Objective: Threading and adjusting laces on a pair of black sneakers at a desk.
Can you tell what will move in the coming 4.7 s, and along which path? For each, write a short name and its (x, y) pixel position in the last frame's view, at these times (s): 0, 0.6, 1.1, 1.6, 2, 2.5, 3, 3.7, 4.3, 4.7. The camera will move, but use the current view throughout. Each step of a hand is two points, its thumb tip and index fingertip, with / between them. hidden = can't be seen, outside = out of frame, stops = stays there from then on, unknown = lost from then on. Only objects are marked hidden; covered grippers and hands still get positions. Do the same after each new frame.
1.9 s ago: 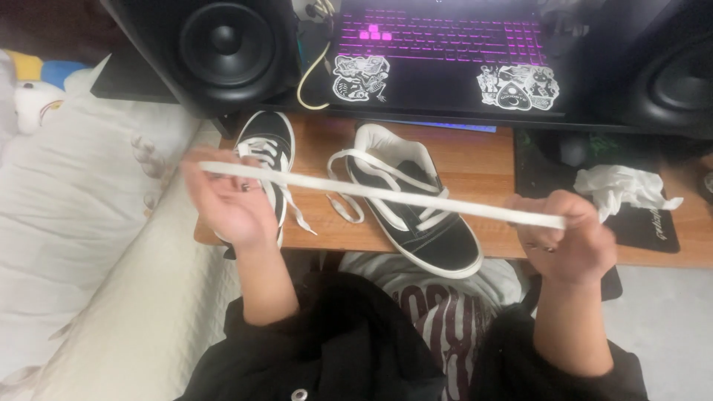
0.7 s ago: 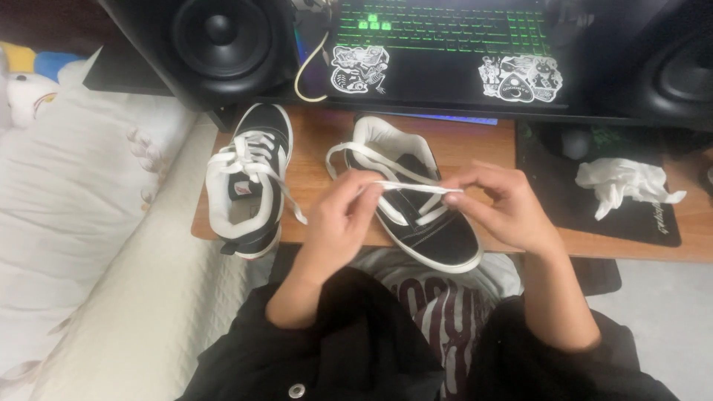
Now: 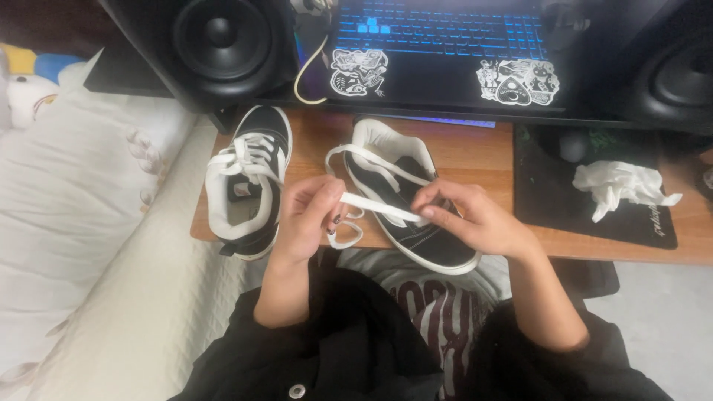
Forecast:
white shoelace: (382, 207) (413, 216) (425, 222) (447, 196) (443, 183) (422, 194) (404, 211) (403, 223) stops
left hand: (340, 181)/(333, 217) (384, 219)/(378, 246) (401, 223)/(401, 246) (378, 217)/(376, 242) (368, 226)/(372, 247) (364, 214)/(371, 214) (373, 212)/(386, 215) (378, 221)/(391, 229) (385, 216)/(395, 219) (393, 219)/(402, 217)
right hand: (423, 212)/(413, 208) (483, 184)/(440, 178) (467, 217)/(478, 245) (598, 142)/(596, 182) (546, 120)/(545, 152) (532, 139)/(548, 126) (427, 178)/(413, 173) (418, 215)/(412, 205) (416, 210)/(408, 204) (412, 210)/(408, 207)

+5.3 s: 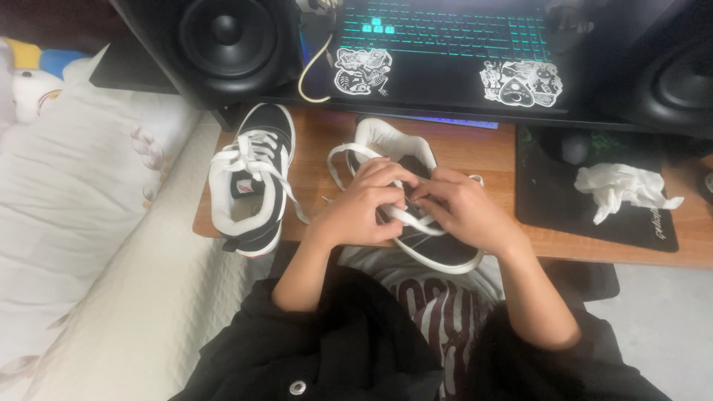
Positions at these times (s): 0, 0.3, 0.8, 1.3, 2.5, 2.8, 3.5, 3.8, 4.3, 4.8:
white shoelace: (410, 219) (420, 211) (439, 200) (428, 199) (424, 197) (434, 191) (410, 212) (408, 212) (422, 196) (423, 200)
left hand: (400, 223)/(396, 214) (401, 226)/(387, 225) (384, 218)/(363, 220) (372, 221)/(360, 226) (401, 212)/(385, 221) (405, 209)/(381, 217) (391, 185)/(401, 189) (389, 187)/(397, 192) (388, 191)/(394, 195) (407, 222)/(415, 203)
right hand: (420, 206)/(417, 202) (439, 192)/(438, 186) (548, 139)/(542, 134) (552, 149)/(557, 130) (450, 178)/(450, 176) (535, 146)/(529, 154) (415, 203)/(420, 198) (418, 207)/(419, 199) (440, 187)/(443, 180) (432, 197)/(423, 178)

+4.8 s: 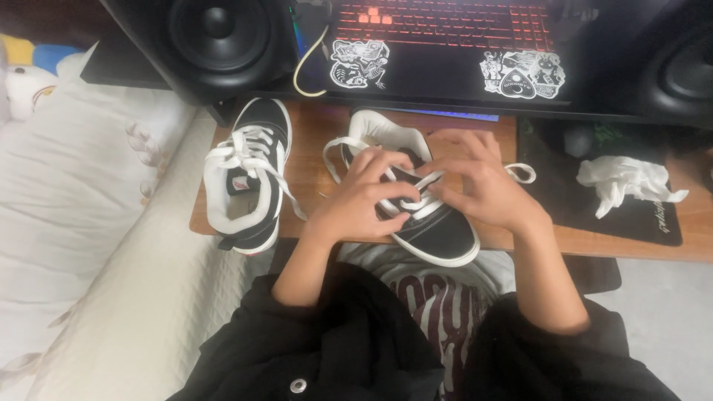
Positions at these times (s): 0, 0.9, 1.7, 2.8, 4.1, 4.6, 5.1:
black and white sneaker: (410, 188) (409, 189) (410, 189) (387, 204) stops
white shoelace: (422, 195) (424, 195) (420, 198) (398, 207) (424, 197) (426, 204) (427, 195)
left hand: (406, 217)/(414, 198) (422, 209)/(410, 200) (401, 204)/(397, 188) (368, 191)/(363, 191) (381, 187)/(395, 179) (381, 213)/(378, 208) (369, 184)/(379, 187)
right hand: (431, 191)/(422, 172) (430, 187)/(426, 180) (424, 187)/(426, 178) (423, 221)/(426, 190) (625, 164)/(586, 142) (631, 187)/(623, 174) (637, 172)/(623, 169)

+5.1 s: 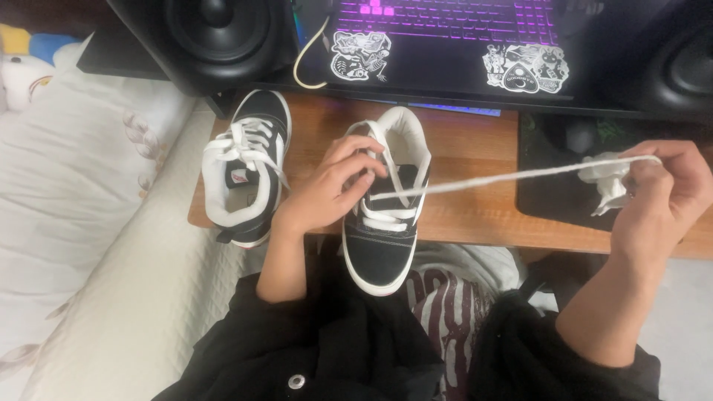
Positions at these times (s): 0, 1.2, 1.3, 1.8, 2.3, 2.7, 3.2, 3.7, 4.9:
white shoelace: (429, 190) (372, 206) (373, 205) (372, 208) (383, 200) (398, 198) (413, 199) (428, 222) (403, 224)
left hand: (372, 178)/(382, 181) (365, 201)/(359, 208) (366, 202)/(360, 211) (364, 202)/(358, 208) (368, 211)/(373, 201) (400, 204)/(396, 195) (391, 196)/(385, 205) (411, 230)/(408, 234) (320, 159)/(332, 186)
right hand: (642, 168)/(628, 165) (378, 203)/(380, 193) (376, 204)/(381, 197) (375, 195)/(388, 198) (389, 205)/(396, 203) (410, 193)/(421, 217) (468, 200)/(477, 209) (459, 226)/(458, 248) (634, 257)/(632, 218)

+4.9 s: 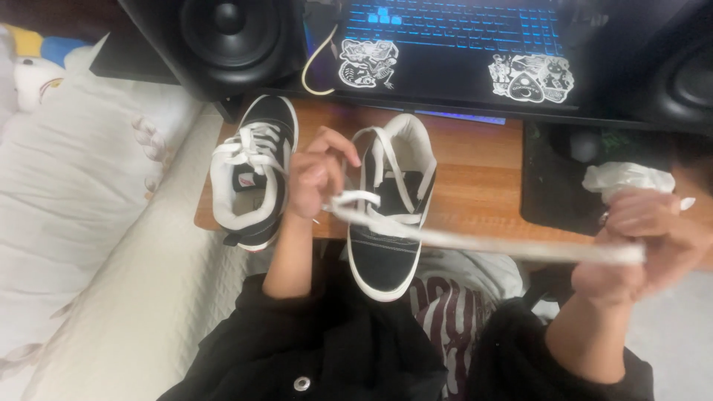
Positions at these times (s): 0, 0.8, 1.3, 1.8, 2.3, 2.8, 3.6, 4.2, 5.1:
white shoelace: (407, 231) (423, 214) (425, 213) (425, 213) (426, 207) (431, 210) (427, 205) (422, 202) (420, 200)
left hand: (326, 165)/(337, 192) (413, 194)/(409, 191) (415, 197)/(412, 192) (415, 198)/(414, 193) (416, 199)/(416, 193) (414, 199)/(411, 196) (401, 182)/(396, 192) (375, 157)/(375, 164) (349, 158)/(349, 159)
right hand: (636, 267)/(634, 229) (446, 198)/(448, 182) (442, 208)/(445, 190) (447, 212)/(445, 194) (438, 200)/(435, 184) (470, 178)/(457, 192) (562, 167)/(525, 167) (550, 170)/(489, 162) (529, 167)/(483, 168)

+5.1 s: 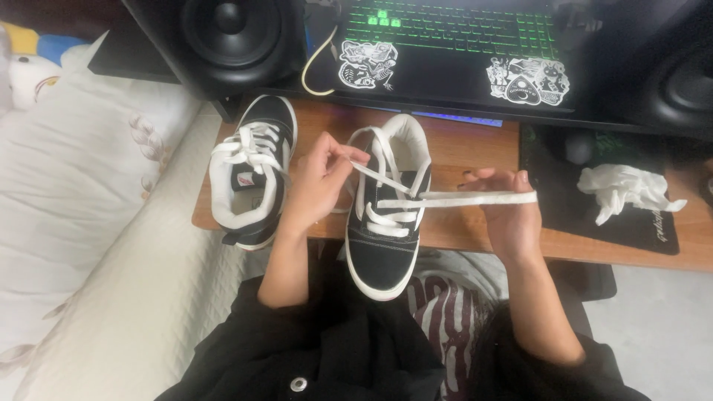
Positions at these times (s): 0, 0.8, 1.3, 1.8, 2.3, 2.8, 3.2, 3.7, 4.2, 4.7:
white shoelace: (419, 202) (424, 204) (422, 205) (409, 201) (420, 199) (407, 203) (398, 202) (413, 206) (403, 203) (397, 204)
left hand: (348, 159)/(348, 160) (405, 190)/(409, 178) (402, 187)/(396, 198) (347, 149)/(353, 163) (410, 184)/(408, 176) (393, 174)/(386, 184) (346, 144)/(354, 160) (408, 196)/(406, 189) (391, 187)/(384, 193) (378, 181)/(372, 191)
right hand: (527, 170)/(481, 170) (517, 177)/(481, 177) (502, 179)/(476, 180) (469, 187)/(449, 186) (474, 190)/(466, 183) (458, 197)/(457, 192) (433, 206)/(438, 199) (431, 207)/(436, 201) (424, 206)/(429, 196) (423, 209)/(430, 190)

